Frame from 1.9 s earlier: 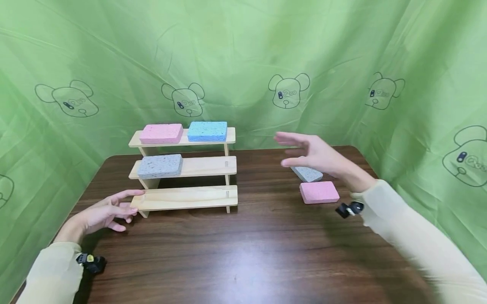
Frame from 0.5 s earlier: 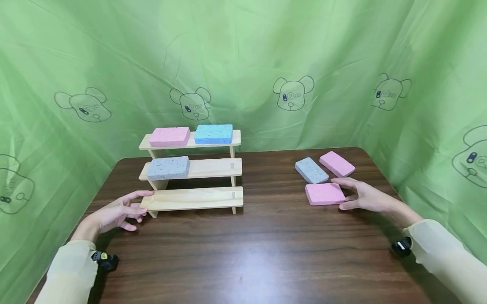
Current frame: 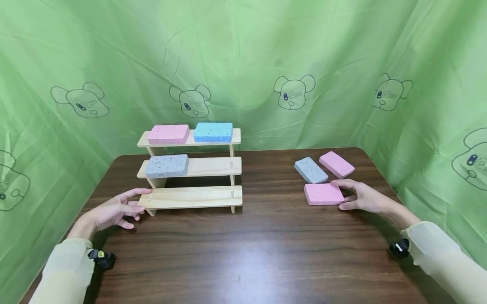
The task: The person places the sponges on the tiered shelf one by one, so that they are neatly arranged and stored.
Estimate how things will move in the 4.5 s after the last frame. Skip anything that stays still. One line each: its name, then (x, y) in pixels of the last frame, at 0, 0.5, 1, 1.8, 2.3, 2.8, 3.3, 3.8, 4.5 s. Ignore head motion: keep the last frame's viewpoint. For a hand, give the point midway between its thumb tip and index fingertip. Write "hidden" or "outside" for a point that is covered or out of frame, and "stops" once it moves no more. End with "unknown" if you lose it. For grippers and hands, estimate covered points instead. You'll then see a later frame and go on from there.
pink sponge: (324, 193) (323, 194) (323, 193) (295, 168) (260, 150) (225, 149) (216, 157) (210, 165) (208, 163)
right hand: (337, 196) (336, 196) (336, 195) (312, 168) (277, 152) (239, 153) (227, 159) (221, 164) (218, 163)

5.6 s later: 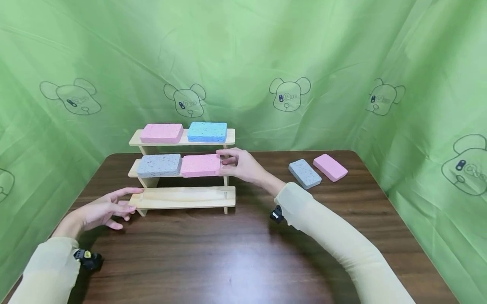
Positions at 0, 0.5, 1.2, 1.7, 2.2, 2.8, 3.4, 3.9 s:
right hand: (214, 163) (243, 145) (311, 168) (310, 175) stops

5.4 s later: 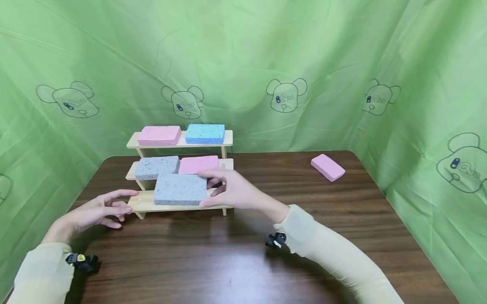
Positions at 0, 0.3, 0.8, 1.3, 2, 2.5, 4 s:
gray speckled sponge: (180, 189) (163, 198) (156, 202) stops
right hand: (197, 189) (179, 196) (167, 200) (167, 197) (166, 198) (167, 197) (279, 163)

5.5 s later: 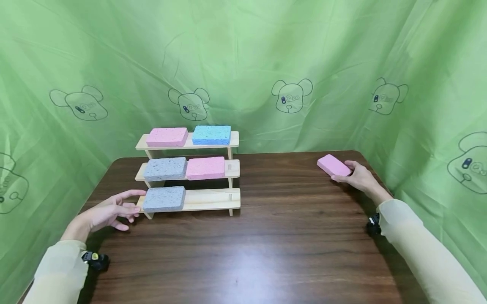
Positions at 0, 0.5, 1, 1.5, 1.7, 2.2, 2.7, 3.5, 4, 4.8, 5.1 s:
pink sponge: (334, 166) (331, 166) (330, 167) (329, 167) (330, 167) (320, 168) (293, 169) (232, 188) (209, 199) stops
right hand: (340, 170) (337, 171) (336, 172) (336, 172) (336, 172) (326, 171) (299, 171) (242, 189) (217, 200) stops

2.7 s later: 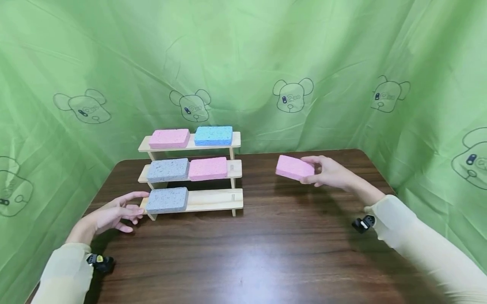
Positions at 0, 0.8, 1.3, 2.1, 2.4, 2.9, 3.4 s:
pink sponge: (295, 168) (235, 187) (211, 199) stops
right hand: (302, 170) (245, 189) (220, 200) stops

